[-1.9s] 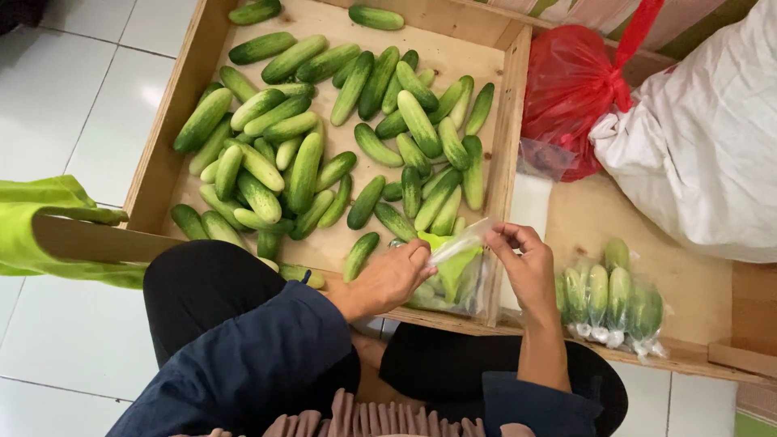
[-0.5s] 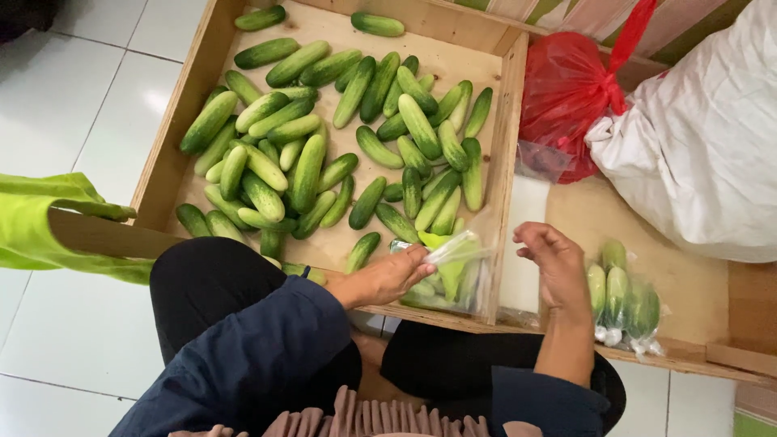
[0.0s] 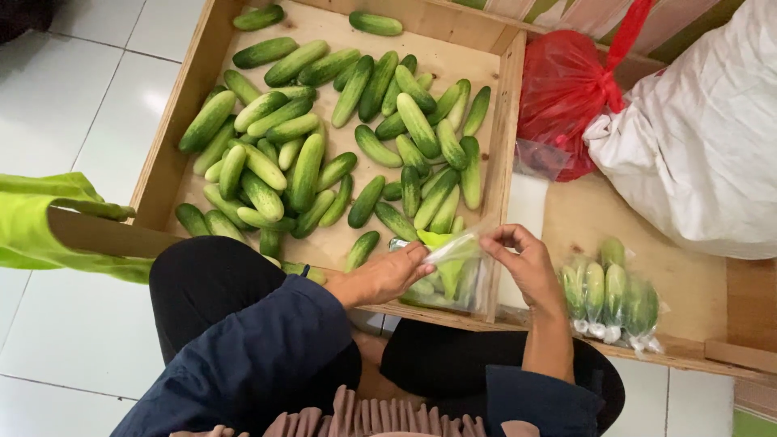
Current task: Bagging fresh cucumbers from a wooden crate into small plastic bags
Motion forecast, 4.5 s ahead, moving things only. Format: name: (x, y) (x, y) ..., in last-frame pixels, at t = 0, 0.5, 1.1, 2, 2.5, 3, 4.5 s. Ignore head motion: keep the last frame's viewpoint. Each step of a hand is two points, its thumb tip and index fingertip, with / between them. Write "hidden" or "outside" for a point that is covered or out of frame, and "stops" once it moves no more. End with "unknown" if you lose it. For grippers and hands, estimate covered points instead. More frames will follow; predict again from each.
cucumber in a small clear plastic bag: (433, 265) (431, 264) (430, 262) (410, 299) (394, 296) (379, 296) (418, 288)
left hand: (432, 268)/(425, 265) (427, 266)/(419, 261) (428, 259)/(420, 264) (443, 277)/(437, 296) (436, 268)/(430, 284) (428, 276)/(407, 302) (427, 261)/(426, 255)
right hand: (483, 241)/(490, 237) (464, 254)/(482, 252) (525, 235)/(530, 225) (495, 232)/(496, 230) (463, 260)/(441, 230) (426, 297)/(423, 304) (430, 266)/(429, 259)

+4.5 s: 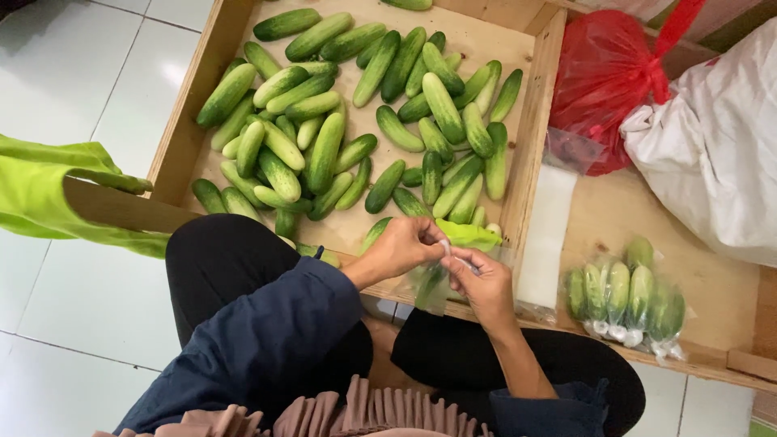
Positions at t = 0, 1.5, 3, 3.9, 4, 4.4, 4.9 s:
cucumber in a small clear plastic bag: (432, 279) (436, 269) (446, 277) (442, 275) (442, 275) (433, 276) (458, 270)
left hand: (444, 253)/(443, 247) (442, 250)/(434, 247) (456, 262)/(462, 253) (451, 257)/(454, 247) (449, 258)/(450, 245) (448, 250)/(451, 239) (463, 254)/(471, 241)
right hand: (447, 258)/(446, 250) (444, 260)/(460, 232) (463, 254)/(469, 249) (456, 253)/(461, 249) (453, 253)/(456, 247) (451, 259)/(462, 230) (462, 258)/(472, 249)

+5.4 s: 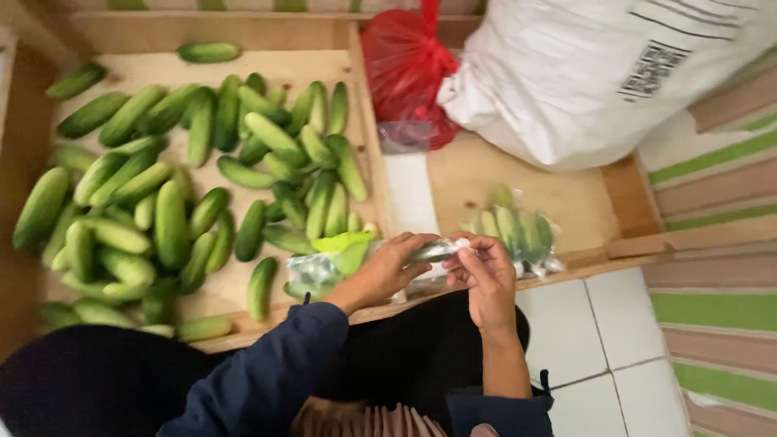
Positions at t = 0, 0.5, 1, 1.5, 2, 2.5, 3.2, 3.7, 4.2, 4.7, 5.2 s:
cucumber in a small clear plastic bag: (435, 251) (494, 232) (478, 210) (472, 203) (466, 201) stops
small lime-green wiping cloth: (346, 250) (346, 250) (346, 250) (346, 250) (343, 255) (343, 261) (377, 211) (347, 244) (347, 243) (260, 273) (234, 268)
green cucumber with a pale end: (197, 262) (197, 262) (197, 262) (197, 262) (197, 262) (197, 262) (197, 262) (197, 262) (207, 279) (298, 246) (262, 245)
left hand: (431, 268)/(441, 238) (474, 239)/(481, 213) (459, 239)/(471, 214) (455, 250)/(461, 237) (313, 243)/(321, 232) (292, 261)/(297, 254) (312, 276)/(306, 277) (233, 249)/(219, 239) (234, 257)/(224, 258) (289, 252)/(309, 250) (276, 230)/(290, 234)
right hand: (463, 251)/(469, 244) (526, 243)/(526, 238) (488, 218)/(486, 209) (483, 227)/(485, 213) (354, 241)/(348, 230) (344, 257)/(346, 250) (396, 193)/(389, 182) (354, 221)/(344, 212) (357, 213)/(343, 209) (253, 294)/(274, 295) (248, 268)/(239, 243)

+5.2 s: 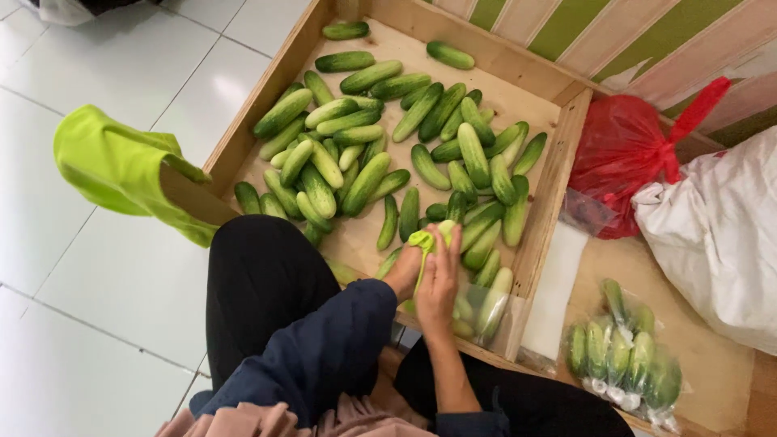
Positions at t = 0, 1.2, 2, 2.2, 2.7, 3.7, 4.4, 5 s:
small lime-green wiping cloth: (421, 245) (444, 234) (455, 227) (454, 242) (434, 248) (436, 243) (440, 248) (444, 240)
green cucumber with a pale end: (441, 237) (432, 255) (436, 264) (440, 270) (425, 243) (435, 234) stops
left hand: (450, 229)/(455, 239) (440, 236)/(446, 245) (444, 236)/(452, 248) (455, 242)/(460, 254) (424, 222)/(439, 234) (420, 232)/(436, 228) (438, 228)/(449, 228) (434, 223)/(444, 218)
right hand: (432, 252)/(436, 227) (435, 243)/(442, 220) (447, 221)/(443, 213) (451, 215)/(450, 225) (422, 253)/(425, 241) (414, 257)/(414, 236) (436, 247)/(450, 222) (441, 237)/(462, 211)

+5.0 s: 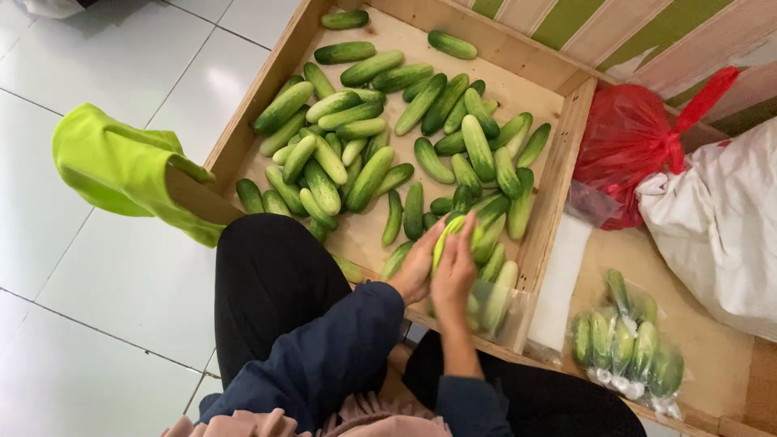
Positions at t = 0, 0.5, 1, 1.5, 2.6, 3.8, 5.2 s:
small lime-green wiping cloth: (449, 239) (440, 254) (447, 250) (438, 299) (452, 238) (470, 228) (458, 260)
green cucumber with a pale end: (447, 237) (441, 229) (442, 237) (441, 249) (449, 250) (450, 253) (448, 262)
left hand: (440, 222)/(449, 217) (434, 223)/(442, 212) (440, 232)/(433, 211) (431, 221)/(476, 241) (443, 240)/(454, 230) (446, 231)/(458, 229) (449, 248)/(447, 252)
right hand: (448, 238)/(468, 211) (431, 260)/(441, 234) (443, 256)/(452, 231) (461, 262)/(457, 249) (433, 250)/(433, 223) (472, 233)/(467, 209) (455, 247)/(455, 229)

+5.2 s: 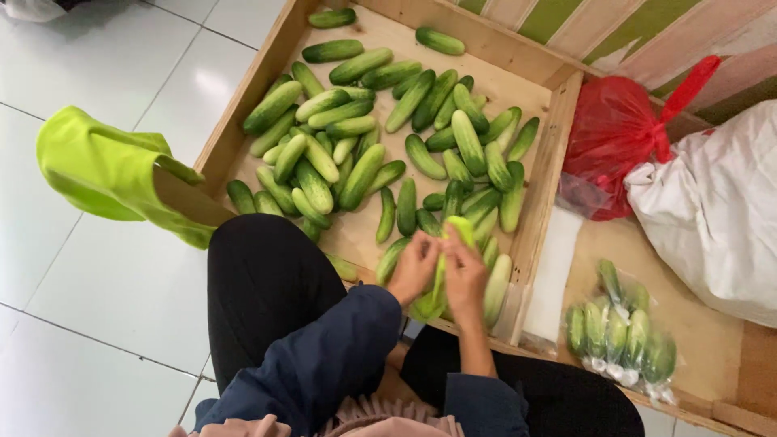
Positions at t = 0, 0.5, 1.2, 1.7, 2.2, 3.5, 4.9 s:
small lime-green wiping cloth: (449, 252) (468, 275) (447, 244) (488, 270) (468, 280) (477, 279) (437, 238)
green cucumber with a pale end: (439, 255) (459, 251) (444, 256) (464, 277) (454, 271) (455, 298) (436, 266)
left hand: (439, 241)/(438, 245) (474, 273)/(472, 233) (430, 214)/(448, 227) (463, 262)/(478, 261) (455, 253)/(464, 255) (466, 272)/(468, 288) (427, 239)/(444, 244)
right hand: (445, 240)/(444, 222) (495, 229)/(478, 232) (446, 259)/(448, 236) (514, 226)/(491, 214) (484, 248)/(480, 228) (496, 254)/(497, 231) (424, 259)/(429, 230)

